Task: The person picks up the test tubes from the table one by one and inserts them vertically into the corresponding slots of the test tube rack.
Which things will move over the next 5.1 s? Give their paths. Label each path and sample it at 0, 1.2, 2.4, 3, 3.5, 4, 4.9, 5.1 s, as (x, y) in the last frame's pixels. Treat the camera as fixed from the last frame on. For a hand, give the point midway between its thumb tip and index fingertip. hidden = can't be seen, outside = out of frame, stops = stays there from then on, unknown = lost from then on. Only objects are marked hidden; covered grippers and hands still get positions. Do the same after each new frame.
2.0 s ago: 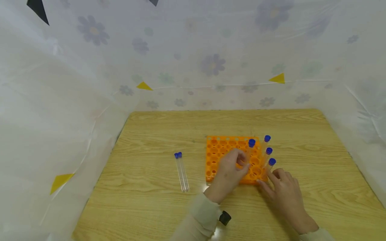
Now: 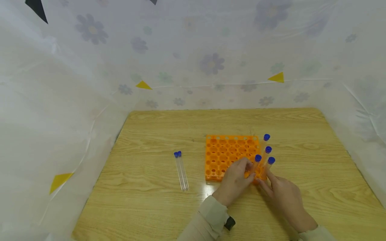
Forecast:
clear test tube with blue cap: (179, 173) (179, 173) hidden (180, 172) (179, 170) (178, 160) (200, 157) (206, 156)
left hand: (255, 171) (255, 172) (185, 155) (179, 165) (178, 166) (179, 157) (201, 154) (207, 153)

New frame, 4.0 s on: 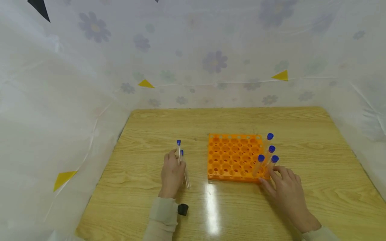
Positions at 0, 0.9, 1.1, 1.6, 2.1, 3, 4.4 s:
clear test tube with blue cap: (180, 159) (202, 156) (209, 156) (230, 156) (240, 148) (249, 144) (254, 156)
left hand: (181, 156) (203, 153) (210, 153) (233, 153) (243, 148) (255, 145) (258, 157)

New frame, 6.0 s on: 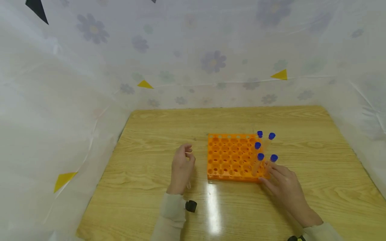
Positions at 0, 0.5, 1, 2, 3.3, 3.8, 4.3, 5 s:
clear test tube with blue cap: (185, 168) (185, 169) (186, 168) (187, 163) (217, 147) (232, 143) (239, 140) (246, 139)
left hand: (194, 150) (188, 161) (187, 164) (188, 162) (219, 149) (234, 145) (243, 143) (252, 140)

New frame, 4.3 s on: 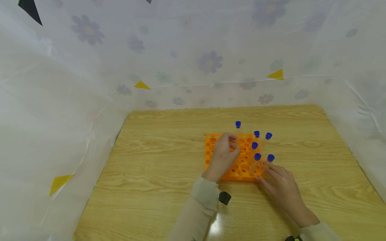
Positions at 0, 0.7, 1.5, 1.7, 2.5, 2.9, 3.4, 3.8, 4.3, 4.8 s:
clear test tube with blue cap: (236, 141) (243, 139) (249, 144) stops
left hand: (240, 143) (249, 140) (253, 145) (253, 145) (247, 146) (230, 146) (214, 156) (215, 164) stops
right hand: (263, 175) (263, 175) (261, 173) (263, 174) (263, 174) (263, 175) (262, 174) (262, 175) (267, 174) (281, 152)

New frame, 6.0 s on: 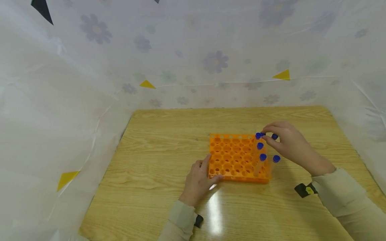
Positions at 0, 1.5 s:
clear test tube with blue cap: (261, 143) (269, 156)
right hand: (264, 137) (276, 150)

